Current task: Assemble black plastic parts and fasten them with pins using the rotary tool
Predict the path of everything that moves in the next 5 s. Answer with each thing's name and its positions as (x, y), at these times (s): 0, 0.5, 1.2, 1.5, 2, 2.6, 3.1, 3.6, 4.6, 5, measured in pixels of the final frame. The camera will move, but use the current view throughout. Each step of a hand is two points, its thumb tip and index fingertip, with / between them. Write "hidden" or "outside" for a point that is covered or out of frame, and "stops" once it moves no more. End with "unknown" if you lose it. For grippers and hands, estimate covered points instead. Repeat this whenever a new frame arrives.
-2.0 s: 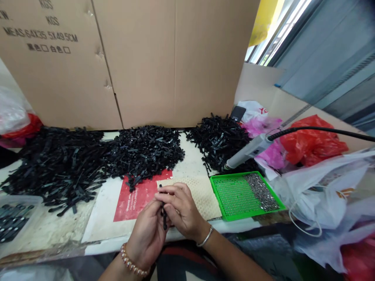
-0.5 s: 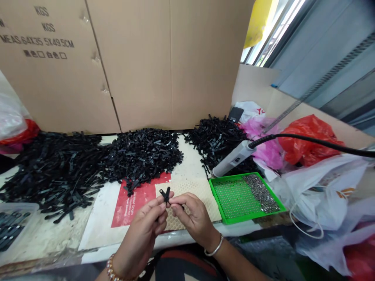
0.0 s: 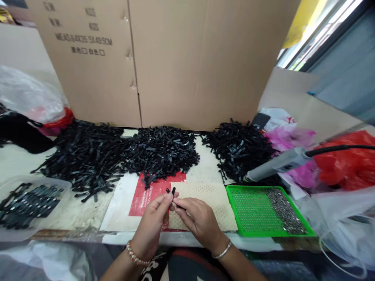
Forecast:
long black plastic linkage: (174, 200) (104, 204) (114, 206) (121, 206) (165, 214) (169, 217) (170, 223) (168, 221) (166, 217) (167, 216)
short black plastic cross piece: hidden (144, 178) (143, 178) (142, 185) (165, 196) (170, 196) (168, 198) (168, 197) (167, 194) (167, 191)
left hand: (171, 194)/(176, 195) (100, 201)/(107, 201) (113, 200)/(122, 200) (119, 199)/(129, 194) (168, 206)/(170, 210) (172, 209)/(174, 210) (169, 209)/(174, 215) (170, 208)/(175, 212) (169, 206)/(171, 211) (169, 206)/(172, 208)
right hand: (179, 211)/(174, 202) (144, 192)/(143, 188) (142, 194)/(140, 194) (142, 177)/(143, 179) (170, 197)/(163, 183) (173, 187)/(168, 178) (167, 188)/(162, 181) (168, 187)/(163, 181) (168, 188)/(163, 180) (167, 195)/(164, 180)

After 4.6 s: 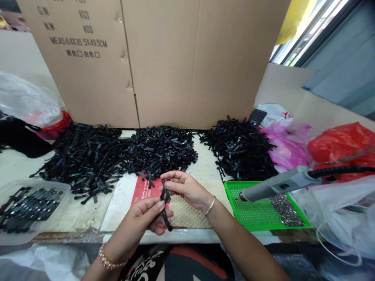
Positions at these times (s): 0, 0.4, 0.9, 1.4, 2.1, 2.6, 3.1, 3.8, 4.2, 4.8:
gray corded rotary tool: (277, 184) (277, 184) (277, 184) (277, 184) (277, 184) (277, 184) (266, 158) (267, 168) stops
long black plastic linkage: (165, 214) (166, 213) (164, 212) (154, 207) (157, 203) (175, 206) (208, 200) (221, 203) stops
short black plastic cross piece: (165, 192) (165, 189) (164, 187) (155, 187) (149, 193) (169, 197) (208, 190) (221, 194) stops
left hand: (168, 203)/(170, 208) (168, 203)/(171, 206) (167, 203)/(169, 203) (155, 197)/(142, 185) (156, 199)/(156, 199) (177, 206)/(171, 202) (206, 194)/(207, 196) (230, 201)/(222, 201) stops
right hand: (166, 186)/(162, 178) (165, 192)/(163, 178) (163, 192)/(162, 177) (158, 187)/(163, 179) (158, 203)/(161, 198) (177, 210)/(175, 200) (241, 161)/(244, 150) (246, 164)/(240, 162) stops

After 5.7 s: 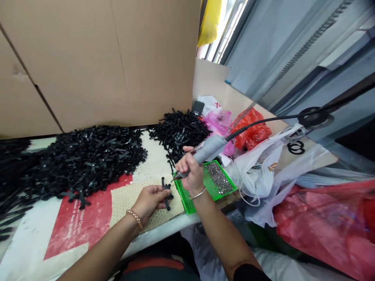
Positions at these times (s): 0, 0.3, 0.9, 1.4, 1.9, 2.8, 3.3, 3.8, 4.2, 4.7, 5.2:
gray corded rotary tool: (202, 155) (191, 157) (193, 158) (193, 158) (192, 157) (187, 157) (183, 155) (195, 154) (195, 153) (193, 154) (205, 154)
right hand: (188, 153)/(185, 149) (177, 158)/(176, 155) (178, 159)/(177, 155) (178, 159)/(177, 155) (177, 159)/(176, 156) (171, 161)/(172, 160) (171, 159)/(170, 155) (182, 154)/(181, 152) (182, 155)/(182, 153) (180, 156)/(181, 154) (191, 153)/(191, 152)

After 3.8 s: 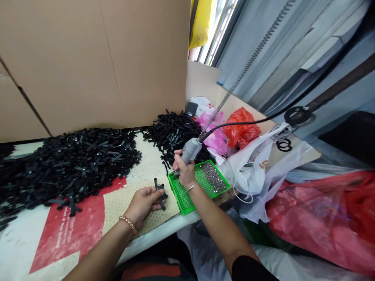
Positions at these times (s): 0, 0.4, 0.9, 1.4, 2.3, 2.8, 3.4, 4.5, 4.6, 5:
gray corded rotary tool: (188, 155) (187, 155) (187, 156) (199, 154) (188, 168) (185, 171) (201, 163) (185, 156) (186, 157) (197, 157)
right hand: (175, 155)/(175, 154) (175, 156)/(176, 154) (174, 157)/(175, 155) (184, 154)/(184, 152) (171, 171)/(172, 168) (167, 177)/(167, 173) (180, 167)/(179, 161) (173, 160)/(173, 159) (173, 160)/(173, 159) (183, 157)/(180, 153)

